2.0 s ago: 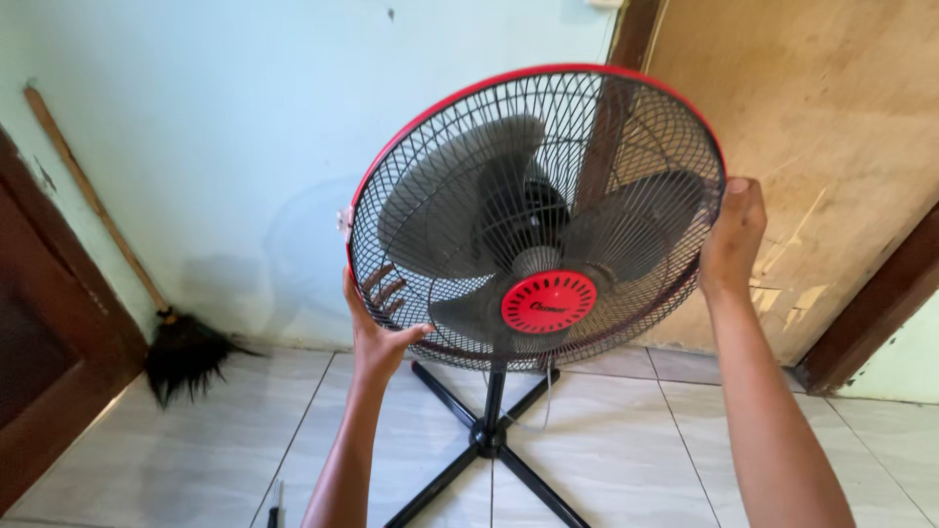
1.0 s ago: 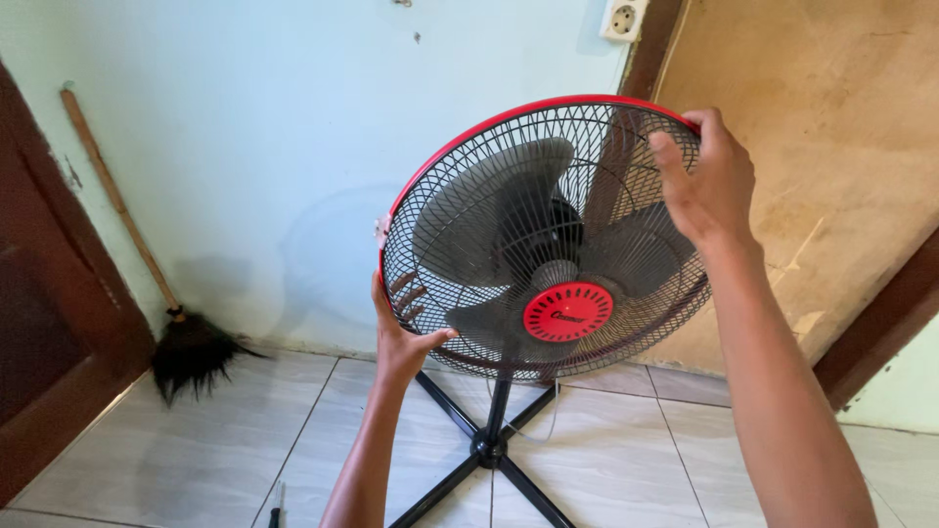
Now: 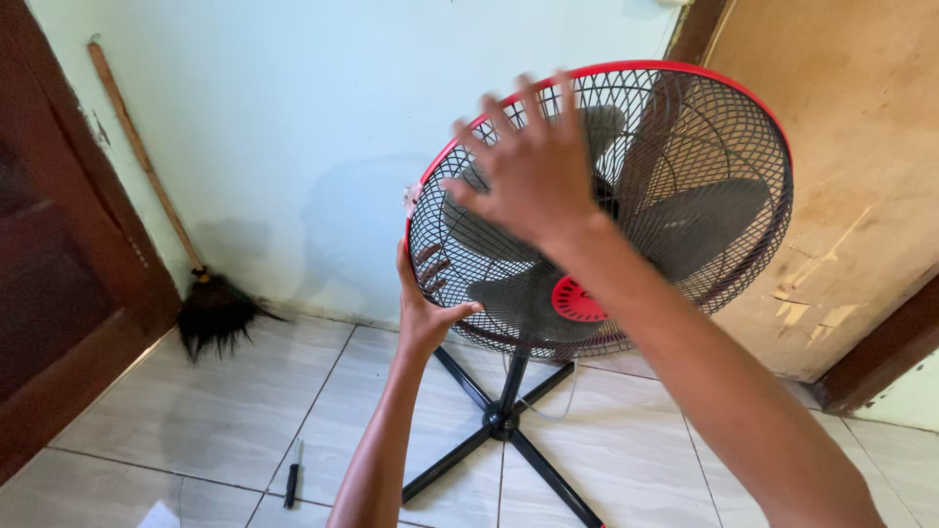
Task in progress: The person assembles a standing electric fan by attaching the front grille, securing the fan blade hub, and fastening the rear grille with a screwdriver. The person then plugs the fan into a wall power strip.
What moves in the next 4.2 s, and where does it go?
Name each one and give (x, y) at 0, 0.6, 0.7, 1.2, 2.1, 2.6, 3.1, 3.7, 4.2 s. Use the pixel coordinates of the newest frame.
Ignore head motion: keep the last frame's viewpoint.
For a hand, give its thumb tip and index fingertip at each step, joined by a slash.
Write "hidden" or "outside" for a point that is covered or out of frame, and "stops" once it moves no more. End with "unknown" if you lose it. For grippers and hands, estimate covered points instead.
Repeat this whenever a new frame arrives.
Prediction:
black standing fan with red rim: (587, 235) (584, 234) (581, 233) (595, 275) stops
black-handled screwdriver: (293, 474) (293, 474) (293, 474) (293, 474) (291, 436) (288, 447) (316, 329) outside outside
left hand: (484, 307)/(402, 235) (476, 308)/(401, 242) (471, 307)/(402, 250) (470, 380)/(472, 360) (253, 475)/(261, 477) (279, 476)/(263, 469) (330, 374)/(332, 365) (364, 235)/(366, 211) (394, 224)/(396, 221)
right hand: (450, 176)/(470, 119) (747, 165)/(779, 130) (763, 226)/(788, 202) (538, 360)/(493, 351) (275, 473)/(288, 457) (303, 462)/(308, 450) (339, 345)/(345, 342) (348, 108)/(360, 84) (418, 63)/(433, 75)

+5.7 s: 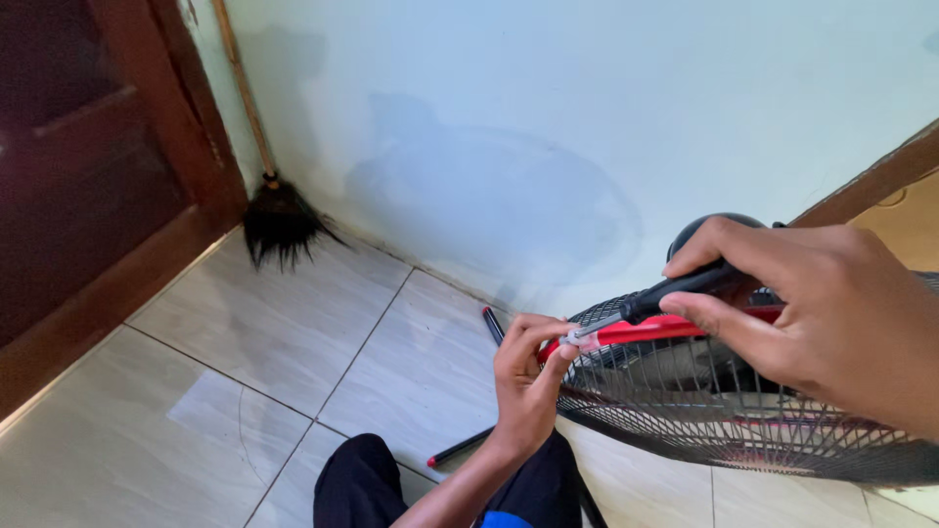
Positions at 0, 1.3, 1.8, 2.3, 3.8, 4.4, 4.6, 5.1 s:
black standing fan with red rim: (734, 389) (732, 389) (730, 384) (725, 376) (727, 366) stops
black-handled screwdriver: (668, 296) (656, 297) (660, 296) (661, 291) (664, 279) (667, 273) (661, 263) (665, 278)
left hand: (575, 343)/(576, 328) (567, 343)/(560, 330) (562, 339)/(559, 329) (561, 334)/(557, 322) (566, 328)/(560, 311) (564, 325)/(557, 317) stops
right hand: (666, 312)/(685, 269) (705, 314)/(674, 272) (695, 320)/(686, 268) (690, 309)/(685, 263) (698, 288)/(710, 251) (715, 289)/(730, 258) (692, 275)/(692, 216) (703, 292)/(727, 259)

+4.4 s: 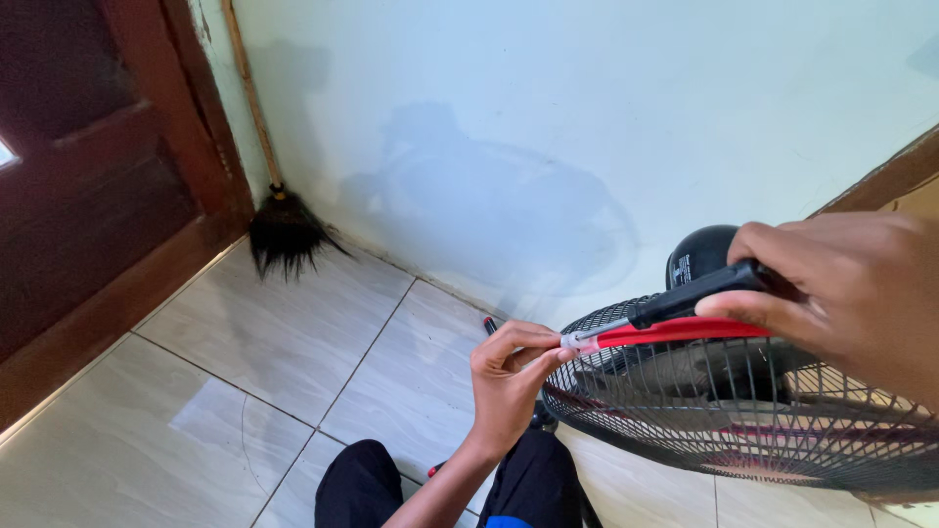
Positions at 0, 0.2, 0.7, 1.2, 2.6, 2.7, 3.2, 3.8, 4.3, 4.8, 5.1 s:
right hand: (720, 323)/(736, 291) (698, 309)/(698, 248) (708, 325)/(732, 291) (710, 328)/(699, 280) (714, 332)/(702, 280) (708, 332)/(706, 278) (714, 336)/(693, 290) (717, 322)/(712, 277) (709, 324)/(691, 276) (709, 314)/(691, 266) (701, 317)/(695, 271)

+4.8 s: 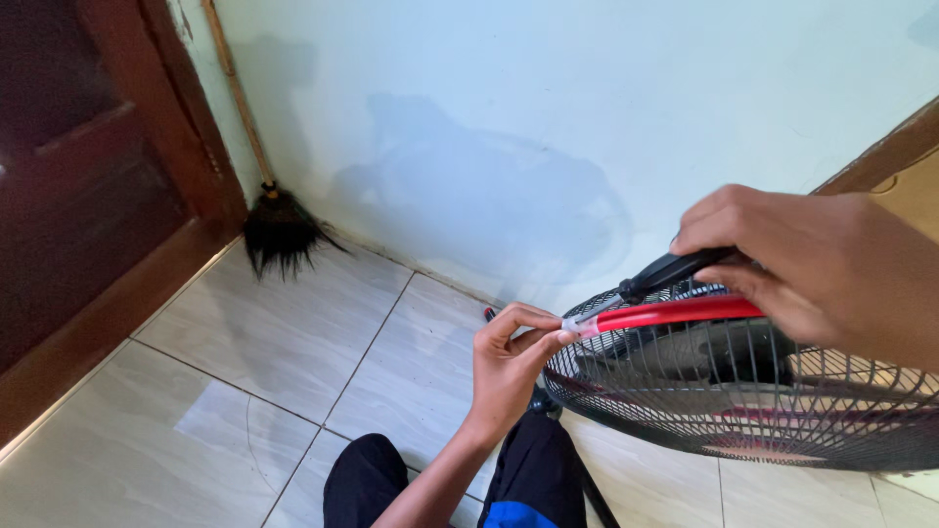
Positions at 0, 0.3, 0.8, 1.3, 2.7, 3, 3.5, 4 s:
black-handled screwdriver: (656, 277) (662, 281) (656, 290) (667, 286) (659, 291) (666, 293) stops
right hand: (707, 293)/(689, 246) (699, 296)/(694, 252) (703, 310)/(687, 266) (715, 290)/(725, 265) (700, 311)/(681, 273) (701, 300)/(698, 273) (712, 313)/(685, 272) (706, 289)/(708, 283)

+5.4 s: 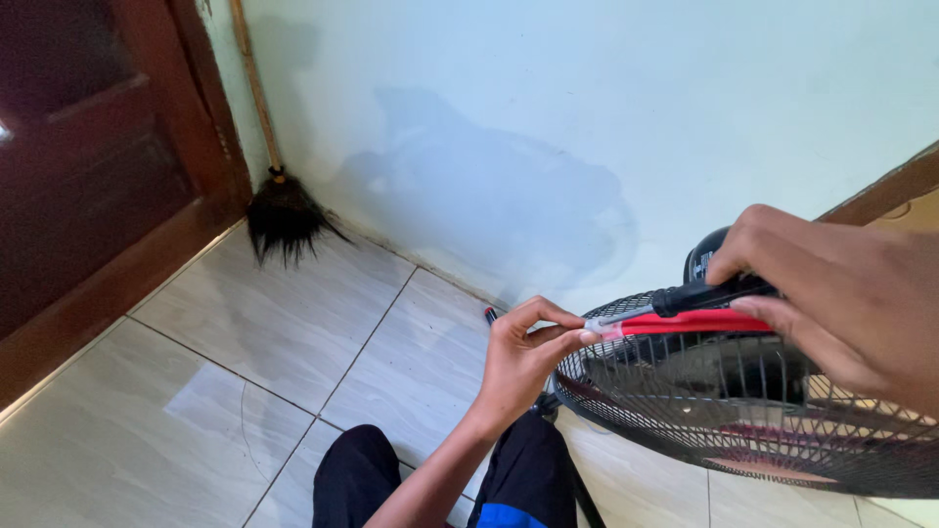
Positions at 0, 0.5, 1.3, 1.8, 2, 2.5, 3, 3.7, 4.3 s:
black standing fan with red rim: (751, 387) (764, 388) outside stops
black-handled screwdriver: (687, 298) (694, 289) (623, 328) (799, 122) (857, 85) (712, 154) (748, 209) outside outside
grey power cord with plug: hidden hidden hidden (817, 257) (816, 288) (806, 234) outside hidden outside
left hand: (586, 333)/(580, 329) (583, 325)/(577, 320) (607, 306)/(652, 294) (761, 67)/(810, 82) (828, 17)/(864, 58) (680, 84)/(714, 121) (737, 129)/(752, 167) unknown
right hand: (746, 310)/(726, 274) (763, 306)/(756, 280) (656, 410)/(689, 365) (889, 246)/(850, 237) (915, 298)/(906, 294) (909, 253)/outside outside unknown

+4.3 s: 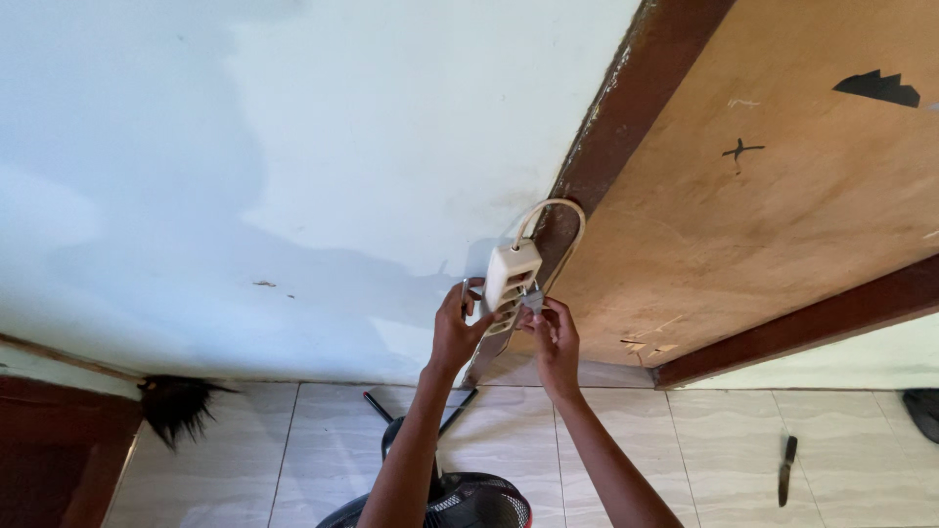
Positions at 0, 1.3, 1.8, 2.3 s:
grey power cord with plug: (533, 302) (516, 301) (512, 300) (502, 322)
left hand: (497, 315)/(479, 287) (507, 311)/(478, 311) stops
right hand: (536, 314)/(535, 299) (519, 311)/(527, 306) stops

